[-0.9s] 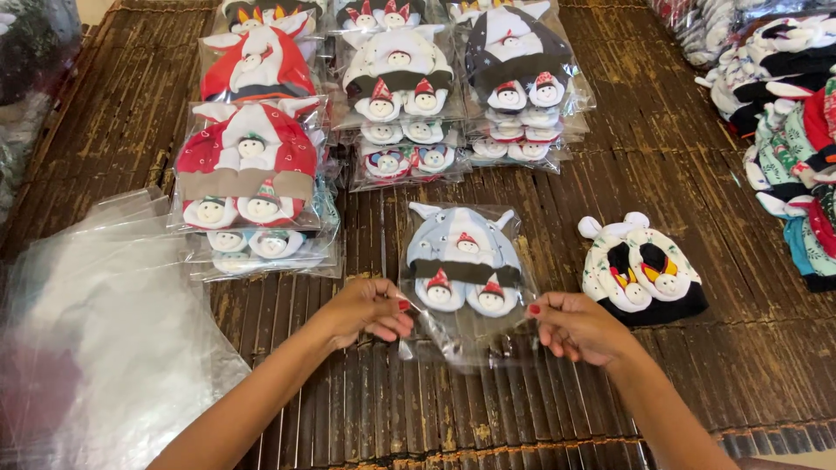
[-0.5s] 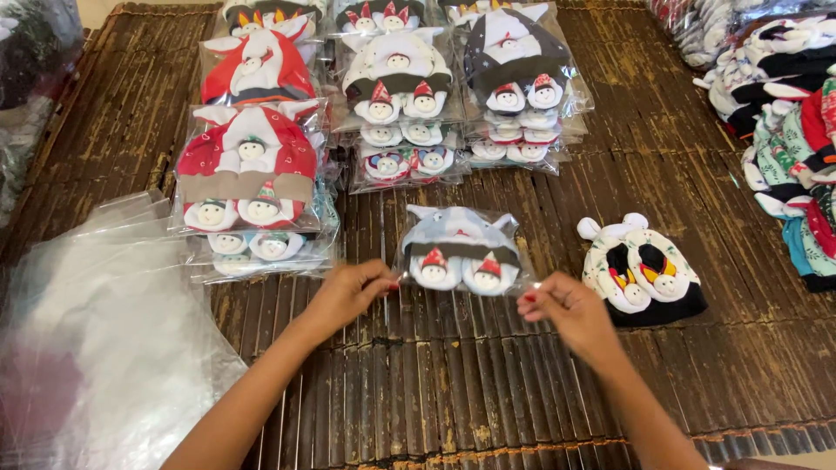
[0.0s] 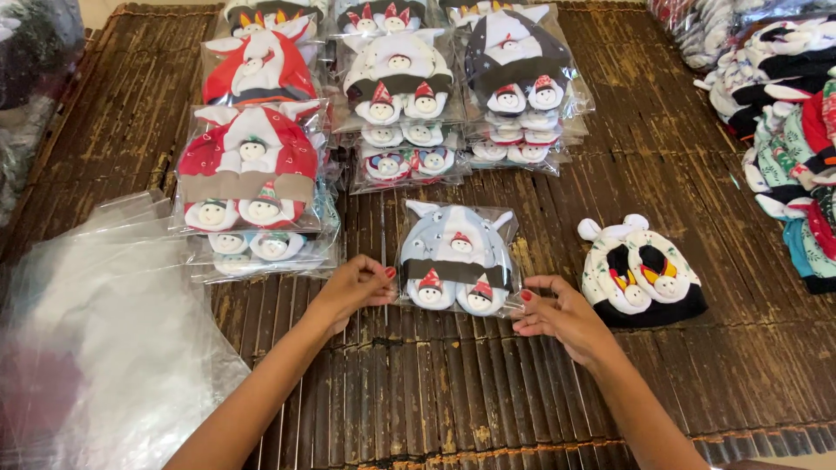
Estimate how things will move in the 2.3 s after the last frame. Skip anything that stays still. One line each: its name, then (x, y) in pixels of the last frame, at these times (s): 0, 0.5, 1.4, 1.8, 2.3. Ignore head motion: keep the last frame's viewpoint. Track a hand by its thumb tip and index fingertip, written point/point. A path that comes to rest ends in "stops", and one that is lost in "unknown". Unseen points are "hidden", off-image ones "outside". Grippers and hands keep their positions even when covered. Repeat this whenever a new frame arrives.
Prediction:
bagged light blue baby hat and booties set: (457, 261) (465, 256) (404, 39) stops
white and black baby hat with booties: (640, 275) (640, 275) (640, 275) (645, 263) (588, 272)
left hand: (391, 271)/(387, 275) (436, 258)/(423, 241) (362, 67)/(358, 18) (432, 112)/(436, 64) (438, 269)/(443, 254)
right hand: (524, 290)/(528, 283) (514, 294)/(523, 275) (527, 296)/(524, 285) (622, 324)/(588, 265) (557, 282)/(545, 270)

